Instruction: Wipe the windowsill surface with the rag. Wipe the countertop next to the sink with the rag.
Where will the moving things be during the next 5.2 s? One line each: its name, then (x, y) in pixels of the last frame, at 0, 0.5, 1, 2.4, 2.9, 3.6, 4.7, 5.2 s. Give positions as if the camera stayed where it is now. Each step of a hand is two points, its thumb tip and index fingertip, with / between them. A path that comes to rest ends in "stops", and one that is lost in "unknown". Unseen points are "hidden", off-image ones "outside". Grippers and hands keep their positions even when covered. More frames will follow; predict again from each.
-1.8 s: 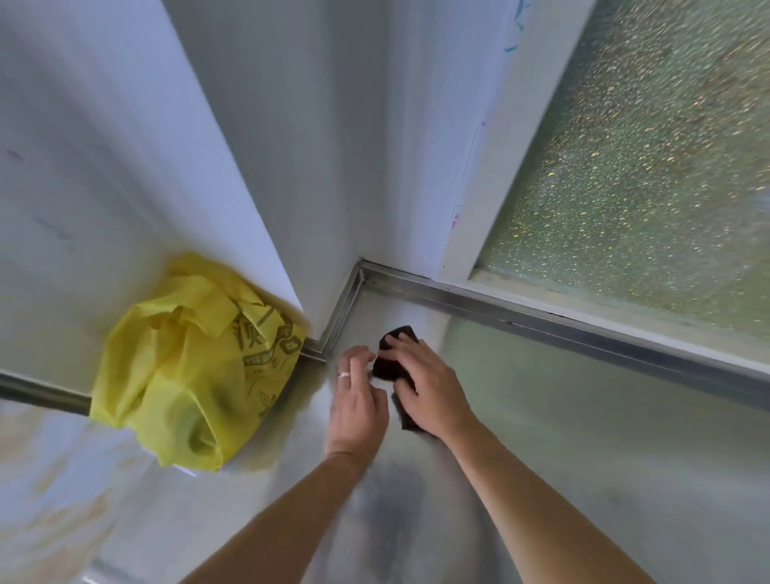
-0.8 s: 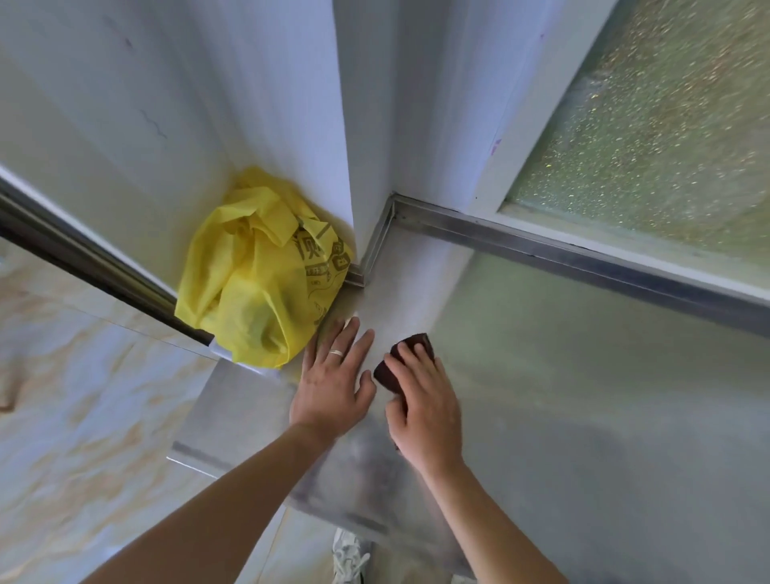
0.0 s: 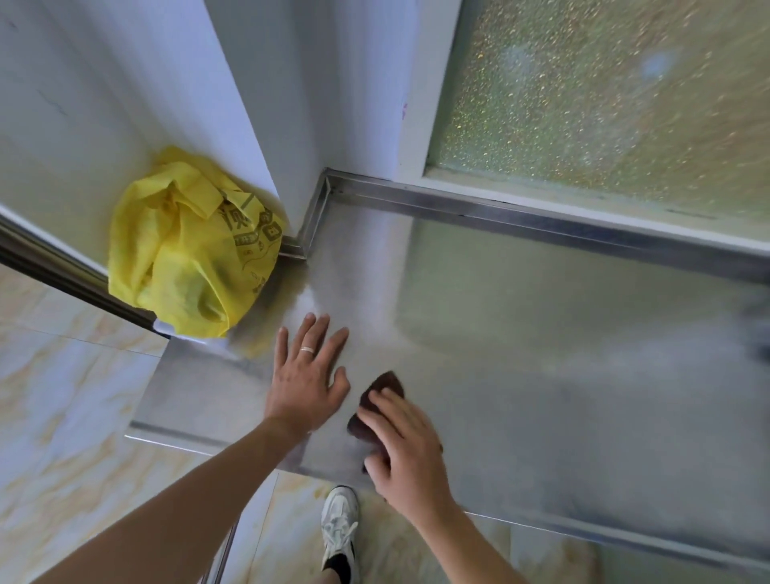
dark brown rag: (379, 412) (498, 367) (528, 401) outside hidden outside hidden hidden
left hand: (340, 370)/(340, 331) (391, 370)/(387, 327) (392, 371)/(386, 330) outside outside outside unknown
right hand: (381, 451)/(363, 412) (484, 389)/(491, 356) (539, 431)/(533, 392) outside unknown

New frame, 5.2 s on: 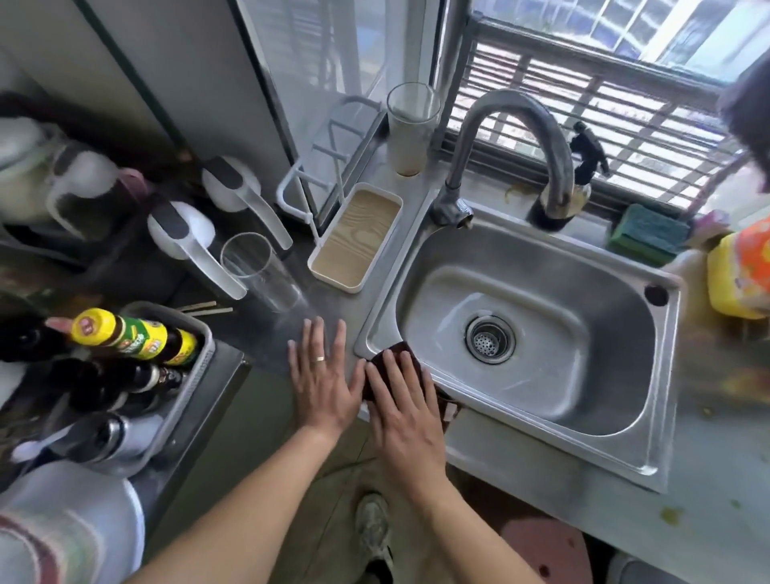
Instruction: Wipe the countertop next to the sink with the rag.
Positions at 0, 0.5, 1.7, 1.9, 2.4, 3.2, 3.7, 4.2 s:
dark brown rag: (401, 377) (527, 439) (700, 423) (734, 408) outside outside outside outside
left hand: (359, 359)/(337, 324) (357, 362)/(336, 327) (635, 459)/(633, 420) (635, 462)/(633, 421) (707, 453)/(701, 415) (724, 439)/(718, 400) (735, 442)/(719, 401) (742, 456)/(720, 432)
right hand: (373, 402)/(373, 363) (510, 468)/(502, 428) (679, 427)/(686, 390) (713, 412)/(716, 377) outside outside outside outside

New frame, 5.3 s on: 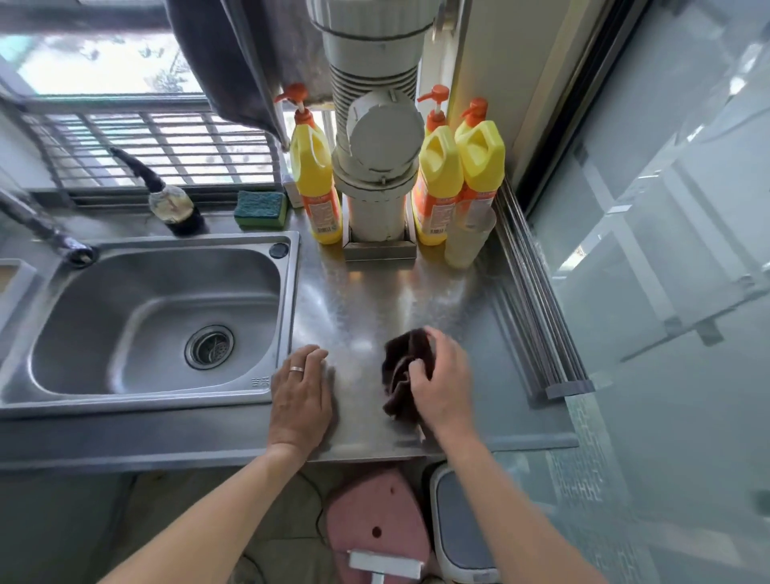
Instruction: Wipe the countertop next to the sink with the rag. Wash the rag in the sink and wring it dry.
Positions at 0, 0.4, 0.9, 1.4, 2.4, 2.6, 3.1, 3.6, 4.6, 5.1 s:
dark brown rag: (407, 373) (421, 367) (358, 325) (366, 375) (358, 287) (331, 301) (468, 340) (420, 288) (245, 337) (165, 303)
left hand: (324, 368)/(324, 360) (283, 377)/(288, 361) (285, 375)/(287, 358) (283, 379)/(283, 366) (292, 369)/(291, 348) (290, 368)/(289, 348) (327, 342)/(331, 324) (324, 334)/(325, 317) (172, 366)/(184, 361) (95, 252)/(104, 261)
right hand: (423, 362)/(426, 335) (386, 369)/(412, 337) (332, 332)/(344, 301) (347, 401)/(343, 365) (333, 293)/(348, 270) (312, 306)/(316, 285) (457, 340)/(480, 331) (395, 297)/(414, 277) (243, 309)/(230, 306) (181, 277)/(154, 279)

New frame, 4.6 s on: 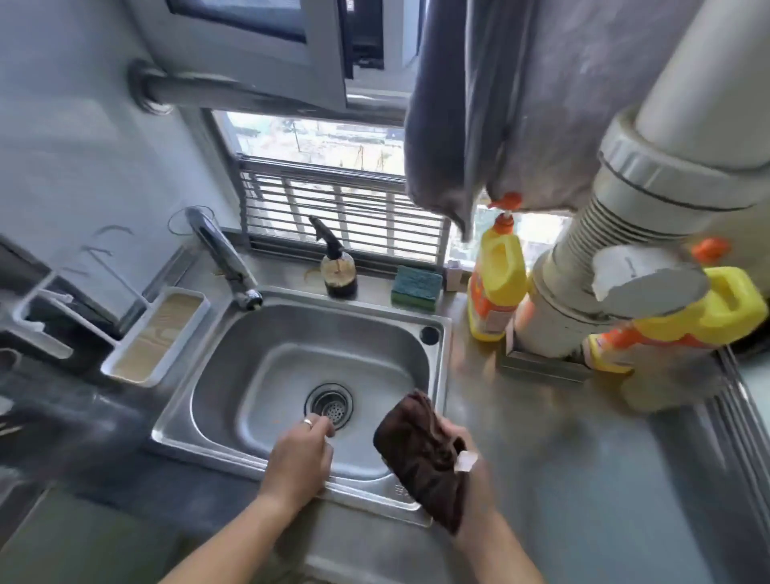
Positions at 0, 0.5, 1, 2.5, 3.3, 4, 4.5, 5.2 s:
dark brown rag: (421, 458) (317, 369) (301, 365) (271, 363) (281, 367) (288, 358) (278, 367) (289, 366)
left hand: (320, 446)/(328, 441) (263, 300)/(266, 308) (261, 301)/(266, 312) (266, 340)/(286, 350) (286, 326)/(304, 343) (291, 332)/(307, 345) (271, 361)/(293, 360) (281, 341)/(292, 350)
right hand: (422, 423)/(408, 414) (335, 344)/(312, 342) (308, 340)/(300, 343) (281, 346)/(278, 339) (281, 323)/(294, 342) (285, 324)/(293, 337) (275, 346)/(280, 339) (308, 329)/(303, 345)

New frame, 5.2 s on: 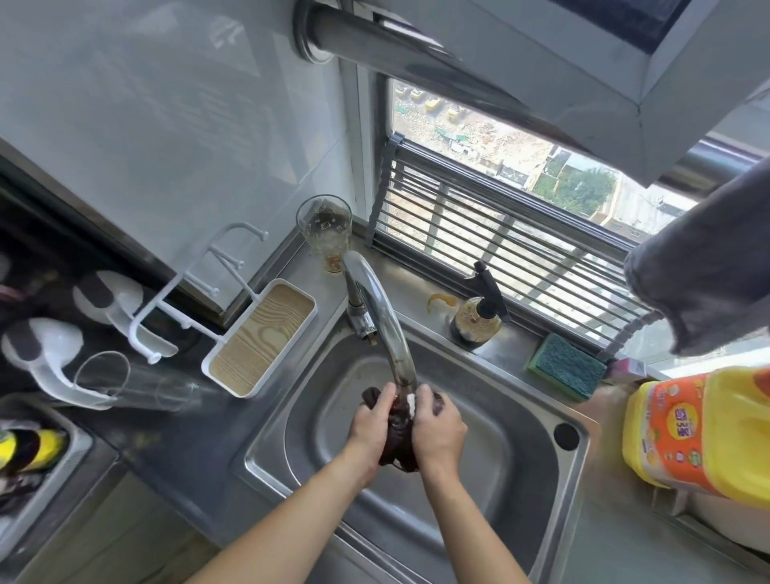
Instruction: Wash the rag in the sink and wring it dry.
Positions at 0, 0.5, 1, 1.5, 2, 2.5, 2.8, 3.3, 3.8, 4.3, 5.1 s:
dark brown rag: (399, 431) (414, 424) (406, 426) (402, 432) (417, 444) (403, 436) (398, 439) (394, 435) (398, 432) (391, 424) (403, 436)
left hand: (393, 393)/(406, 411) (406, 391)/(415, 403) (385, 386)/(410, 401) (410, 400)/(411, 414) (413, 425)/(413, 427) (399, 397)/(423, 416) (406, 397)/(418, 417) (375, 392)/(398, 414) (398, 393)/(414, 416) (360, 391)/(386, 408) (391, 400)/(423, 416)
right hand: (428, 389)/(419, 408) (413, 402)/(430, 391) (409, 406)/(417, 387) (414, 404)/(411, 403) (451, 396)/(440, 402) (402, 395)/(405, 412) (412, 396)/(404, 415) (400, 411)/(400, 410) (415, 390)/(408, 412) (398, 401)/(397, 395) (420, 392)/(411, 416)

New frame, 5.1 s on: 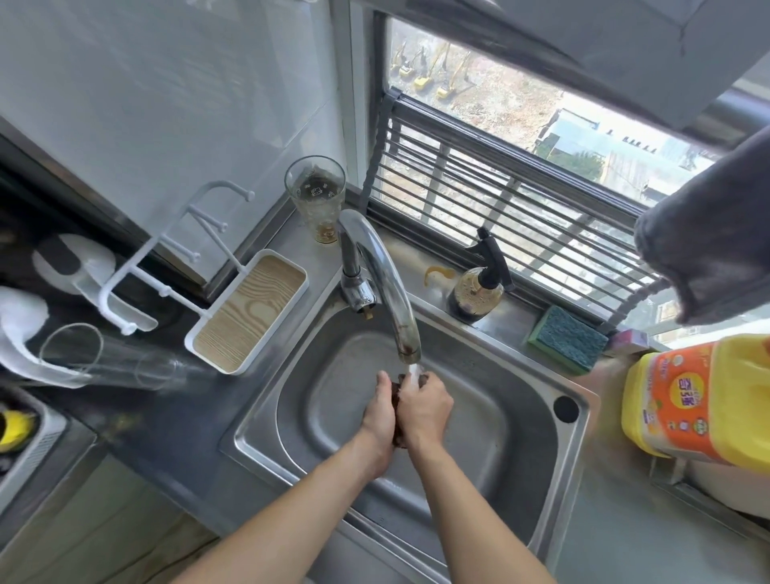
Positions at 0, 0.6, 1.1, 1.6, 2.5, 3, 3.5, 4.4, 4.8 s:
dark brown rag: (401, 412) (404, 405) (399, 413) (396, 408) (385, 404) (393, 417) (396, 389) (378, 414) (400, 409)
left hand: (388, 376)/(421, 392) (383, 369)/(426, 391) (395, 377)/(416, 394) (378, 370)/(412, 390) (367, 398)/(358, 385) (384, 364)/(399, 385) (390, 387)/(385, 378) (387, 358)/(393, 379) (408, 386)/(405, 385)
right hand: (418, 367)/(408, 391) (401, 370)/(405, 383) (412, 370)/(409, 396) (384, 369)/(387, 379) (392, 406)/(399, 394) (399, 375)/(401, 396) (417, 382)/(423, 377) (396, 371)/(388, 384) (408, 367)/(426, 368)

